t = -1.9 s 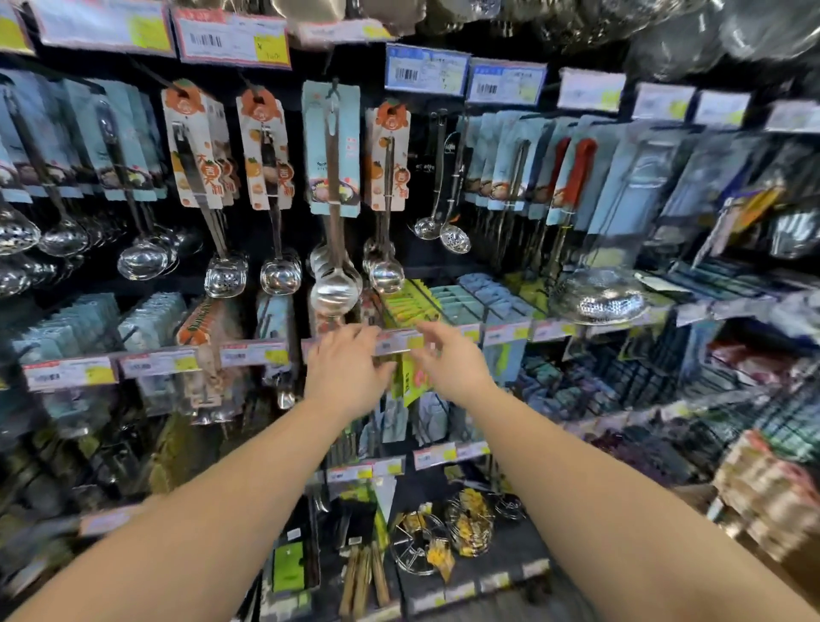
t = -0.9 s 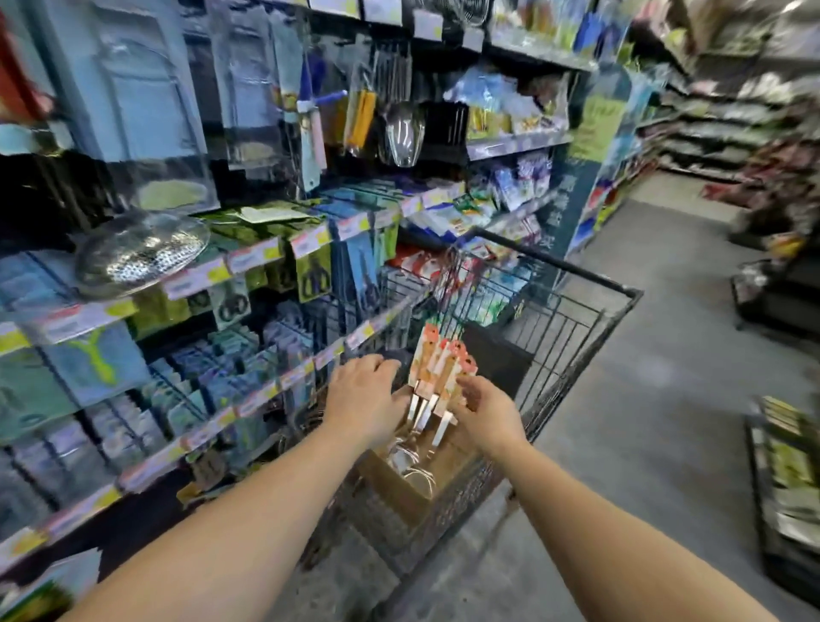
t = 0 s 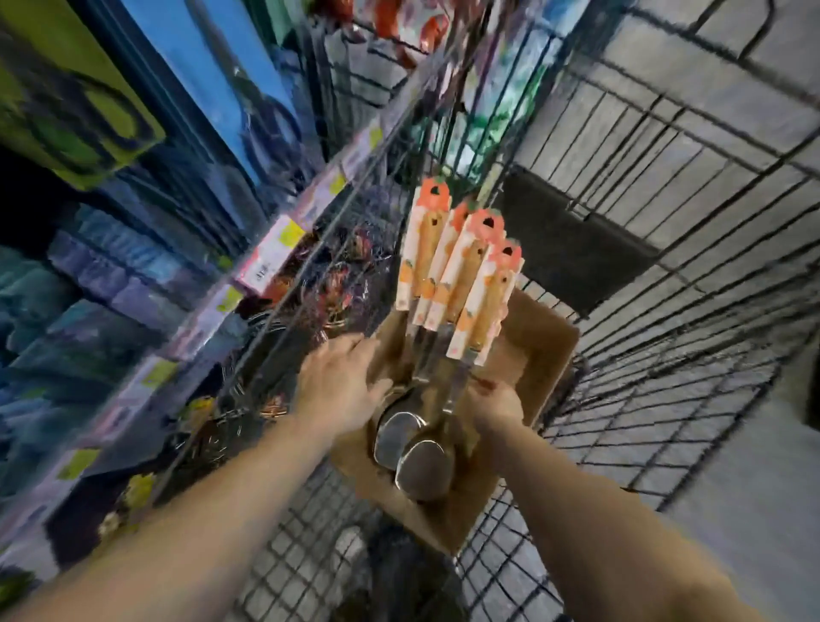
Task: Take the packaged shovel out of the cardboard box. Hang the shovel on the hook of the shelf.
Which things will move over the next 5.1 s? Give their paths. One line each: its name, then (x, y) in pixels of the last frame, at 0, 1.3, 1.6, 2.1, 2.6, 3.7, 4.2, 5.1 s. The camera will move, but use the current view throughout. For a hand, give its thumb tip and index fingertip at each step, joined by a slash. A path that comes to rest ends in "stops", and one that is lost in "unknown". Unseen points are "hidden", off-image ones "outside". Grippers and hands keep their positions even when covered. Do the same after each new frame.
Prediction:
steel spatula with wooden handle and orange-print card: (461, 372) (447, 347) (456, 350) (481, 331) hidden hidden hidden hidden
steel spatula with wooden handle and orange-print card: (413, 327) (401, 315) (403, 318) (409, 292) hidden hidden hidden hidden
left hand: (391, 375)/(377, 334) (380, 377)/(381, 382) (381, 380)/(383, 385) (365, 396)/(348, 414) unknown
right hand: (460, 387)/(472, 390) (425, 390)/(437, 384) (435, 390)/(439, 385) (453, 392)/(449, 383) outside unknown

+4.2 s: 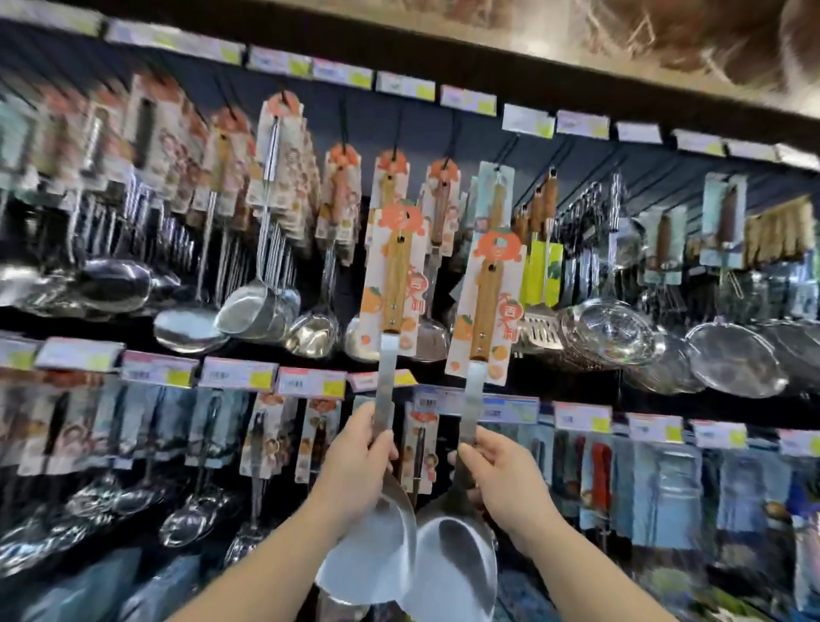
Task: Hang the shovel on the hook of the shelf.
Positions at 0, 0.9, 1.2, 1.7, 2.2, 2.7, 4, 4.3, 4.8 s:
steel spatula with wooden handle and orange-print card: (473, 404) (407, 345) (387, 307) (382, 252) (371, 243) (374, 245) (377, 243) (376, 243) (378, 255)
steel spatula with wooden handle and orange-print card: (384, 391) (319, 339) (314, 307) (306, 291) (298, 280) (310, 269) stops
left hand: (387, 428)/(405, 411) (324, 374)/(340, 357) (317, 339)/(327, 341) (311, 317)/(323, 319) (302, 304)/(314, 305) (313, 291)/(326, 296) (316, 292)/(331, 286) stops
right hand: (462, 446)/(443, 433) (400, 369)/(387, 366) (385, 333)/(374, 337) (384, 268)/(374, 277) (373, 259)/(363, 261) (374, 258)/(369, 251) (378, 257)/(374, 247) (377, 255)/(372, 246) (379, 267)/(373, 260)

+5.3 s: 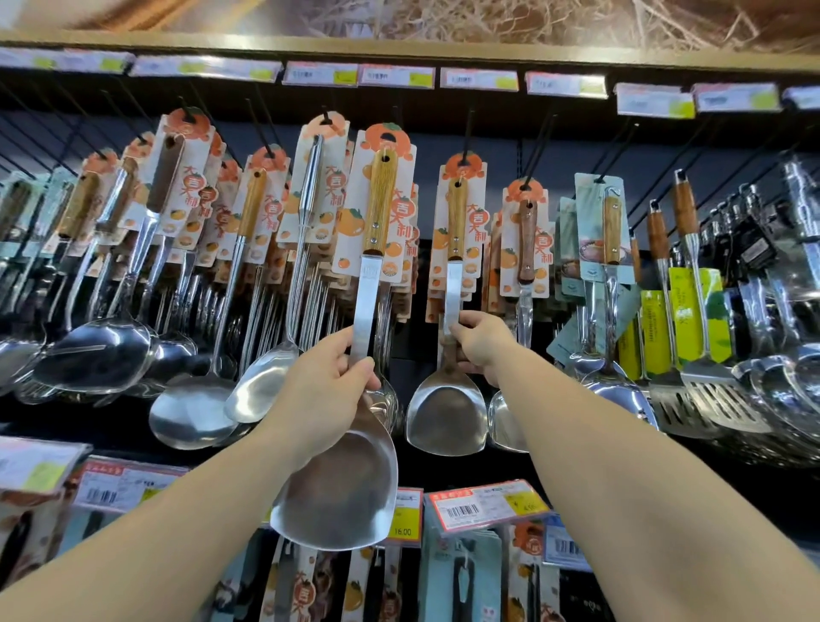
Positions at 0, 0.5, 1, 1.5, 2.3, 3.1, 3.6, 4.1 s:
steel spatula with wooden handle and orange-print card: (363, 323) (366, 332) (413, 332) (446, 270) (459, 288) (461, 293) (458, 297) (454, 291)
left hand: (368, 359)/(388, 351) (370, 368)/(391, 366) (419, 376)/(442, 358) (400, 354)/(384, 337) (388, 389)/(375, 355) (396, 394)/(379, 358) (388, 400)/(374, 366) (499, 416)/(478, 383)
right hand: (453, 324)/(449, 316) (453, 313)/(444, 319) (403, 345)/(399, 360) (440, 283)/(434, 296) (459, 307)/(452, 322) (464, 301)/(460, 311) (462, 317)/(461, 325) (550, 346)/(552, 339)

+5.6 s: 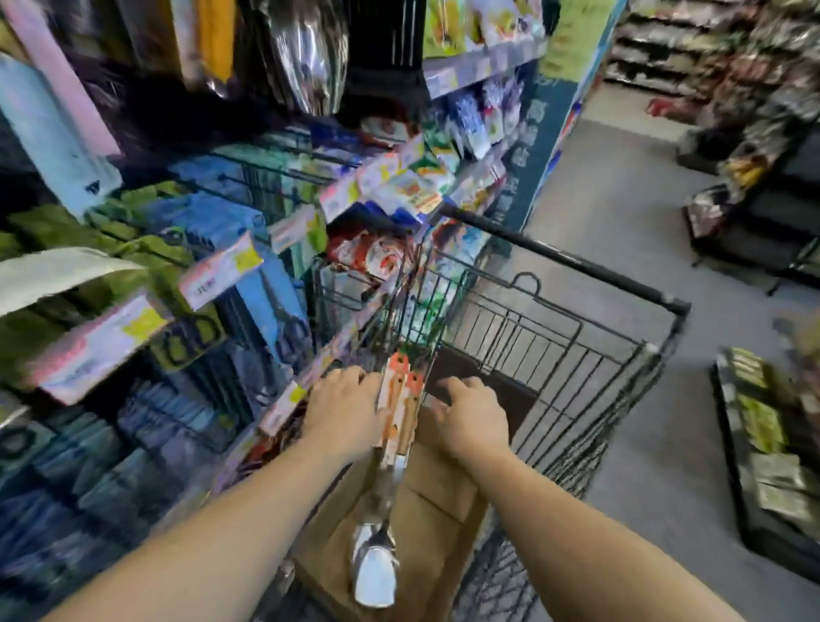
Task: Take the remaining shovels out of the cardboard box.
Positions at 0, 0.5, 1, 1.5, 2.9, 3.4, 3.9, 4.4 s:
steel spatula with wooden handle and orange-print card: (397, 475) (397, 475) (397, 470) (396, 442) (413, 451) (455, 426) outside hidden
steel spatula with wooden handle and orange-print card: (381, 455) (381, 455) (381, 455) (389, 441) (369, 444) (369, 412) hidden hidden
left hand: (395, 401)/(380, 377) (377, 453)/(363, 430) (370, 491)/(356, 468) (378, 506)/(380, 504) (359, 492)/(352, 500) (357, 491)/(347, 503) unknown
right hand: (439, 399)/(441, 386) (406, 452)/(409, 438) (379, 485)/(387, 483) (382, 456)/(391, 453) (395, 476)/(401, 477) (426, 471)/(435, 473) outside unknown

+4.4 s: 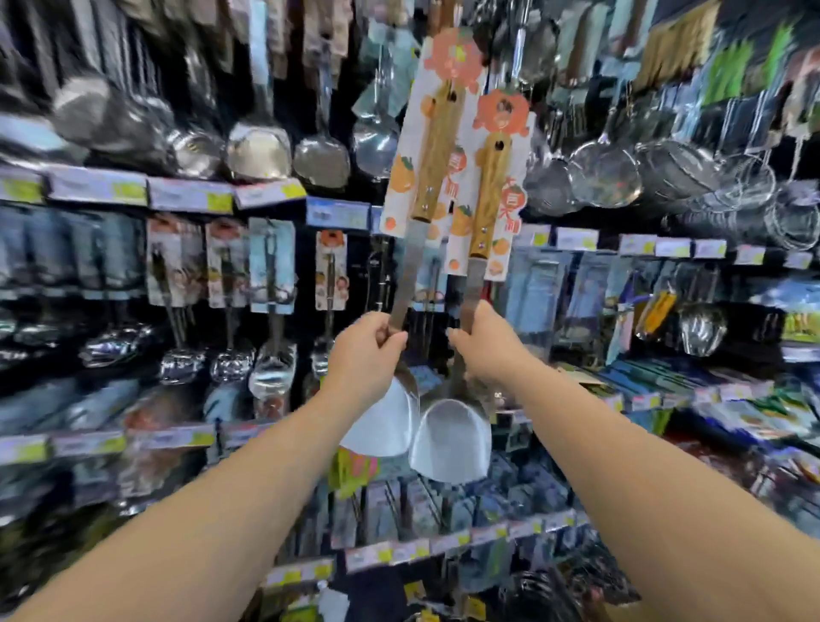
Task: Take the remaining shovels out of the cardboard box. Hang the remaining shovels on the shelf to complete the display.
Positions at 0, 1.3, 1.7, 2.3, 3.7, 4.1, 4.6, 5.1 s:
steel spatula with wooden handle and orange-print card: (471, 289) (276, 69) (255, 48) (245, 28) (245, 15) (248, 37) (239, 27) hidden
steel spatula with wooden handle and orange-print card: (410, 263) (187, 44) (170, 17) (165, 11) (172, 20) (175, 21) (203, 27) (239, 12)
left hand: (400, 332)/(391, 344) (208, 109)/(218, 114) (186, 79)/(196, 79) (179, 66)/(188, 69) (185, 62)/(165, 23) (188, 69)/(169, 31) (217, 77)/(204, 44) (220, 74)/(199, 50)
right hand: (449, 327)/(466, 317) (281, 92)/(264, 85) (259, 56)/(249, 40) (246, 39)/(249, 19) (246, 27)/(256, 9) (253, 45)/(254, 30) (193, 41)/(202, 69) (228, 40)/(233, 65)

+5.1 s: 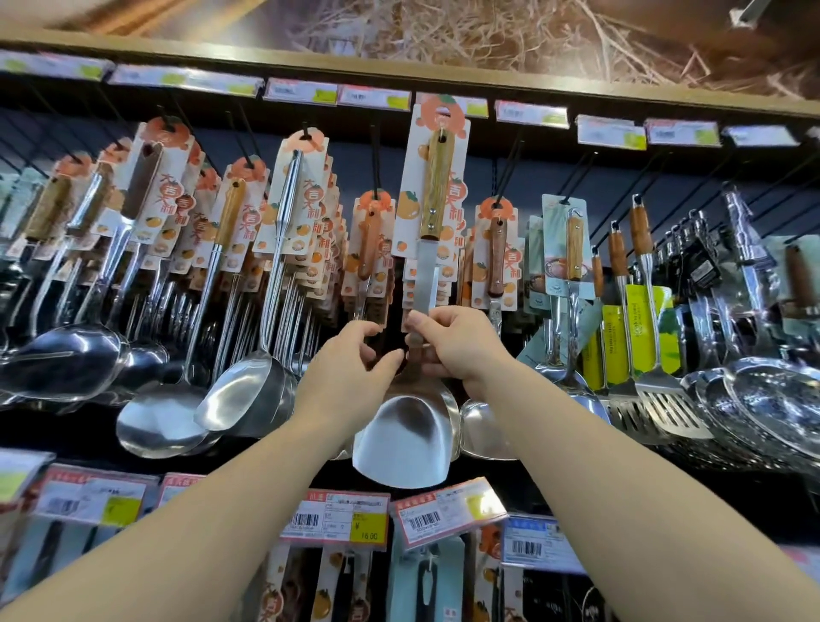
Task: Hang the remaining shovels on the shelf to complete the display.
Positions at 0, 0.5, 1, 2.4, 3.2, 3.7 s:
steel spatula with wooden handle and orange-print card: (424, 285) (429, 297) (431, 291) (436, 301) (428, 296) (432, 292)
left hand: (399, 348)/(377, 324) (367, 357)/(349, 329) (378, 382)/(364, 344) (373, 396)/(360, 358) (400, 413)/(378, 413) (404, 424)/(380, 429)
right hand: (411, 312)/(410, 335) (422, 317)/(425, 339) (425, 303)/(430, 327) (429, 317)/(430, 337) (448, 399)/(439, 410) (453, 412)/(438, 414)

